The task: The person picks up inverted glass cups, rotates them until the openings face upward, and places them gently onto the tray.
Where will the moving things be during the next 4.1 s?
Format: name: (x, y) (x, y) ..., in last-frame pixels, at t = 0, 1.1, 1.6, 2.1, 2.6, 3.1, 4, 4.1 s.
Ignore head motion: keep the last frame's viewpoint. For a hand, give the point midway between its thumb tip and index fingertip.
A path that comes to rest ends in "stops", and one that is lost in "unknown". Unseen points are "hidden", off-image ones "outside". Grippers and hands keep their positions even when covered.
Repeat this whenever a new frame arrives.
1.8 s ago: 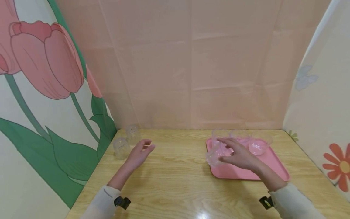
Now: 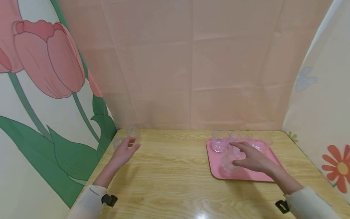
clear glass cup: (231, 159) (243, 161) (249, 162) (254, 163) (258, 164) (262, 164) (266, 165) hidden
left hand: (144, 141) (137, 139) (133, 138) (131, 138) (129, 138) stops
right hand: (238, 153) (248, 154) (253, 154) (258, 155) (261, 156) (264, 157) (269, 157) unknown

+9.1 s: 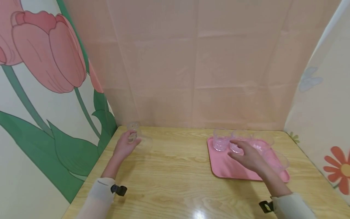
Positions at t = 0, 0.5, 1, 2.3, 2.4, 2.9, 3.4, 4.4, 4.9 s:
clear glass cup: (141, 143) (146, 142) (153, 141) (171, 143) (172, 144) (177, 145) (182, 145) (188, 145) (189, 145)
left hand: (145, 135) (147, 134) (154, 134) (172, 137) (174, 137) (178, 138) (182, 138) (187, 138) (189, 139)
right hand: (236, 147) (230, 146) (226, 145) (213, 146) (212, 146) (206, 147) (202, 145) (202, 140) (201, 140)

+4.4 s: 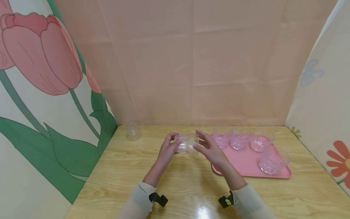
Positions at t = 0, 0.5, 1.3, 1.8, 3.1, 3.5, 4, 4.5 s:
clear glass cup: (187, 144) (188, 144) (189, 146) (191, 149) (203, 153) (206, 153) (211, 154) (218, 156)
left hand: (186, 137) (188, 137) (189, 140) (188, 140) (179, 137) (175, 136) (168, 135) (163, 132)
right hand: (201, 138) (200, 138) (201, 140) (202, 142) (209, 147) (212, 147) (215, 148) (222, 149)

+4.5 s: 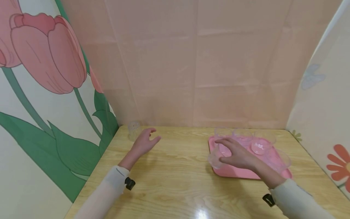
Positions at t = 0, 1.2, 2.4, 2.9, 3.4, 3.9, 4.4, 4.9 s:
clear glass cup: (219, 157) (232, 159) (242, 161) stops
left hand: (165, 133) (152, 128) (144, 126) stops
right hand: (223, 150) (236, 152) (245, 154) stops

